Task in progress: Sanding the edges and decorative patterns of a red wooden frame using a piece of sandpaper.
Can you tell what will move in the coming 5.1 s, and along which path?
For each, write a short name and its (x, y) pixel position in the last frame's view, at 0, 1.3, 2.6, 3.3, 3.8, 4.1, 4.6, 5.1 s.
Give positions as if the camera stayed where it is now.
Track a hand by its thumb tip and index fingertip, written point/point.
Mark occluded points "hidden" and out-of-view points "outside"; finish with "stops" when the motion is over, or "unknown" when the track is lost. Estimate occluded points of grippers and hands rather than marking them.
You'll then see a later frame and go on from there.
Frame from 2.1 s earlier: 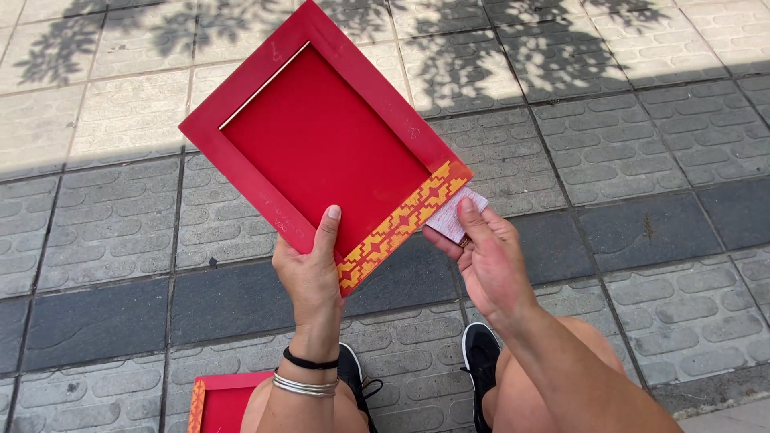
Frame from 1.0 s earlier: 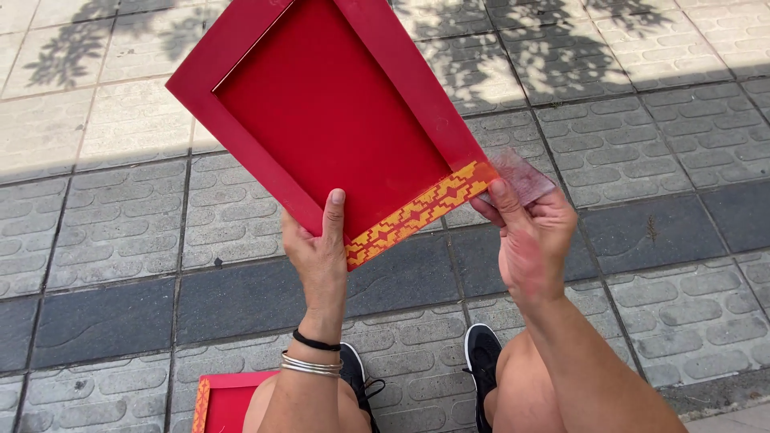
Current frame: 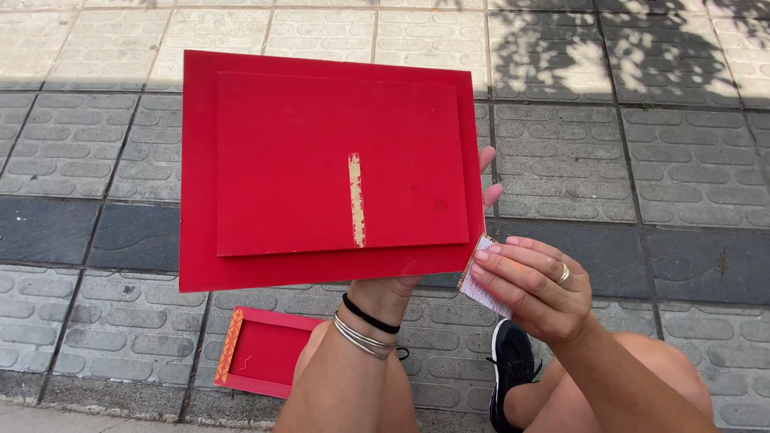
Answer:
red wooden picture frame: (334, 168) (385, 114) (364, 109) (381, 113) (386, 112) (390, 108) (398, 102) (404, 104)
piece of sandpaper: (484, 279) (492, 231) (554, 196) (492, 233) (484, 252) (505, 243) (477, 265) (475, 270)
left hand: (375, 169)/(442, 134) (399, 185)/(394, 169) (408, 182)/(406, 171) (394, 183)/(390, 171) (405, 186)/(399, 168) (406, 184)/(398, 165) (414, 188)/(404, 167) (421, 191)/(412, 171)
right hand: (476, 278)/(472, 273) (513, 241)/(477, 222) (548, 196)/(543, 182) (483, 220)/(478, 233) (476, 238)/(477, 252) (497, 225)/(497, 243) (466, 252)/(471, 265) (460, 256)/(468, 272)

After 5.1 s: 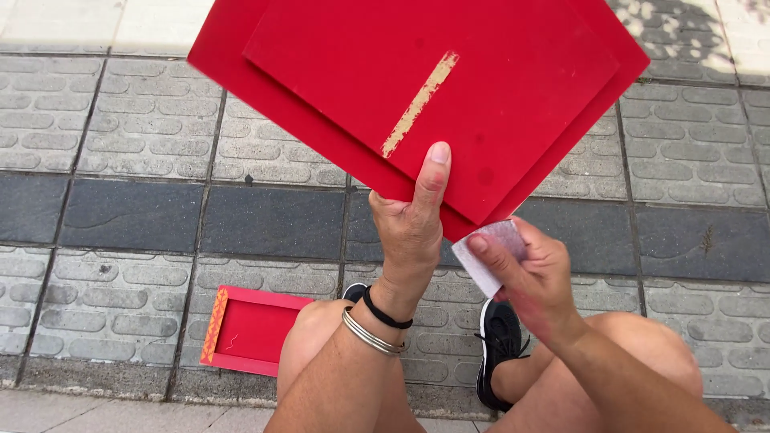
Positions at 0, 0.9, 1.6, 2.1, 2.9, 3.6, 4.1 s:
red wooden picture frame: (421, 66) (416, 61) (386, 60) (364, 105) (349, 110) (343, 97) (393, 110)
piece of sandpaper: (490, 254) (502, 247) (550, 198) (610, 160) (528, 197) (592, 179) (618, 152)
left hand: (435, 166)/(425, 144) (427, 150)/(414, 123) (446, 164)/(439, 136) (470, 170)/(449, 130) (482, 181)/(457, 136) (476, 194)/(449, 148) (432, 164)/(422, 130)
right hand: (474, 238)/(482, 255) (487, 232)/(493, 240) (541, 176)/(538, 195) (625, 132)/(599, 161) (532, 172)/(522, 190) (601, 152)/(579, 168) (634, 146)/(608, 148)

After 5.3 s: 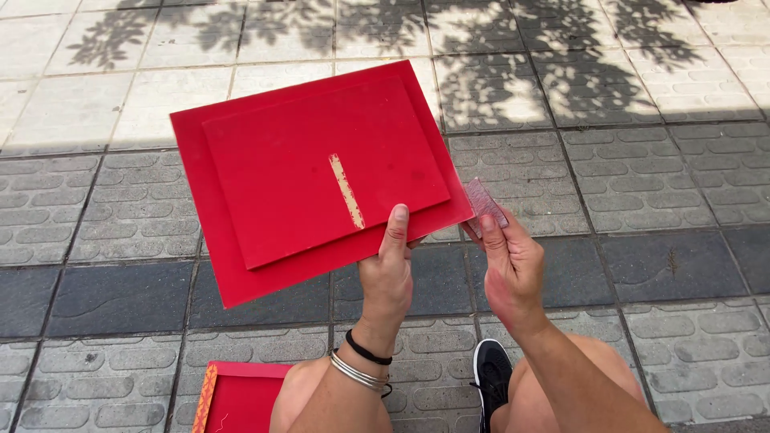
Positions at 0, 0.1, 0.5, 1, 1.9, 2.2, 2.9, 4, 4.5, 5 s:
red wooden picture frame: (322, 178) (332, 191) (398, 241) (365, 207) (341, 170) (361, 184) (392, 212) (432, 231) (440, 213) (423, 191)
piece of sandpaper: (484, 207) (492, 204) (549, 176) (510, 192) (489, 207) (502, 195) (535, 199) (539, 186) (535, 207) (529, 218)
left hand: (400, 223)/(380, 200) (417, 230)/(395, 204) (466, 311)/(453, 322) (448, 274)/(452, 253) (415, 231)/(400, 202) (427, 251)/(410, 219) (372, 261)/(380, 230) (358, 241)/(378, 235) (320, 217)/(360, 222) (403, 243)/(417, 239)
right hand: (488, 215)/(469, 199) (495, 214)/(478, 197) (550, 186)/(530, 175) (507, 206)/(493, 187) (496, 222)/(481, 206) (504, 205)/(489, 187) (550, 202)/(547, 171) (499, 218)/(515, 197) (494, 232)/(508, 226) (488, 239)/(506, 237)

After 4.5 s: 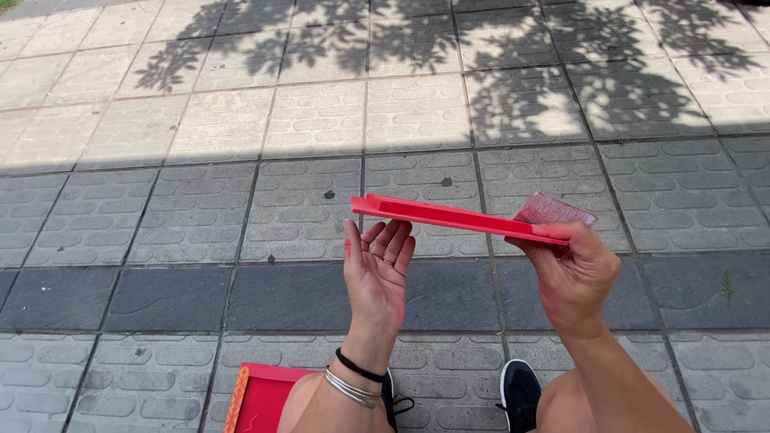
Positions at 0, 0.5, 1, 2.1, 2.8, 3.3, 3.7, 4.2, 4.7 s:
red wooden picture frame: (457, 219) (440, 197) (375, 170) (386, 151) (358, 159) (366, 179) (366, 185) (369, 189) (372, 192)
piece of sandpaper: (553, 214) (548, 225) (494, 240) (494, 249) (542, 221) (587, 209) (598, 215) (597, 215) (556, 233)
left hand: (340, 221)/(379, 226) (420, 248)/(436, 246) (385, 215)/(387, 205) (392, 212)/(365, 193) (379, 233)/(342, 202) (388, 255)/(350, 219) (384, 266)/(349, 228) (385, 267)/(345, 230) (382, 260)/(357, 233)
right hand: (511, 238)/(526, 233) (506, 246)/(523, 243) (497, 261)/(475, 254) (495, 246)/(487, 238) (554, 220)/(552, 209) (595, 216)/(604, 209) (598, 222)/(612, 216) (595, 220)/(607, 217) (541, 233)/(541, 220)

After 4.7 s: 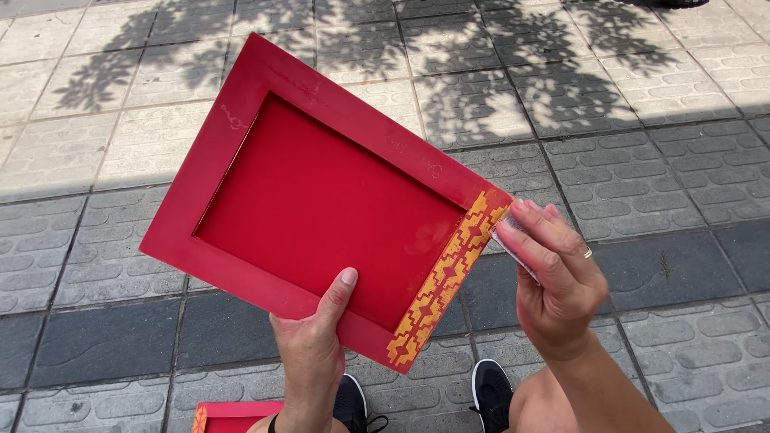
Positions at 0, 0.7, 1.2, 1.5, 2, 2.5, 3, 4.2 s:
red wooden picture frame: (327, 210) (316, 206) (319, 204) (317, 202) (322, 200) (323, 202) (316, 201) (314, 200)
piece of sandpaper: (515, 244) (556, 232) (512, 234) (513, 234) (523, 225) (531, 222) (514, 233) (515, 233)
left hand: (342, 282)/(314, 254) (355, 289)/(321, 264) (364, 289)/(336, 271) (365, 289)/(343, 274) (369, 289)/(357, 287) (364, 287)/(350, 280) (359, 285)/(343, 276) (352, 283)/(331, 270)
right hand: (500, 244)/(499, 232) (557, 229)/(556, 217) (499, 238)/(497, 213) (494, 239)/(487, 221) (500, 230)/(496, 211) (506, 225)/(502, 210) (491, 237)/(484, 222) (492, 236)/(483, 223)

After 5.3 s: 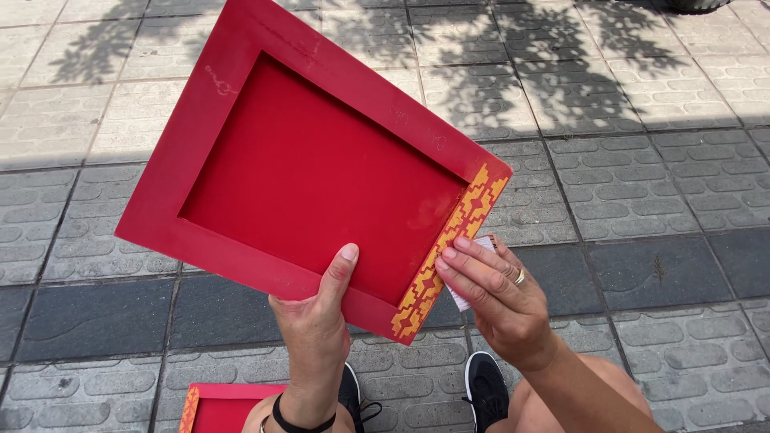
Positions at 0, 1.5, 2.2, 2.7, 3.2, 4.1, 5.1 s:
red wooden picture frame: (315, 174) (344, 171) (351, 177) (340, 165) stops
piece of sandpaper: (469, 272) (478, 260) (452, 256) (444, 261) (434, 272) (438, 273) (426, 288)
left hand: (346, 259)/(317, 239) (356, 242)/(342, 220) (372, 240)/(373, 221) (370, 240)/(381, 209) (364, 250)/(387, 216) (364, 258)/(387, 225) (359, 256)/(386, 227)
right hand: (449, 287)/(440, 271) (458, 269)/(450, 257) (456, 253)/(434, 247) (444, 258)/(431, 245) (430, 313)/(412, 303) (430, 318)/(414, 305) (421, 342)/(400, 326)

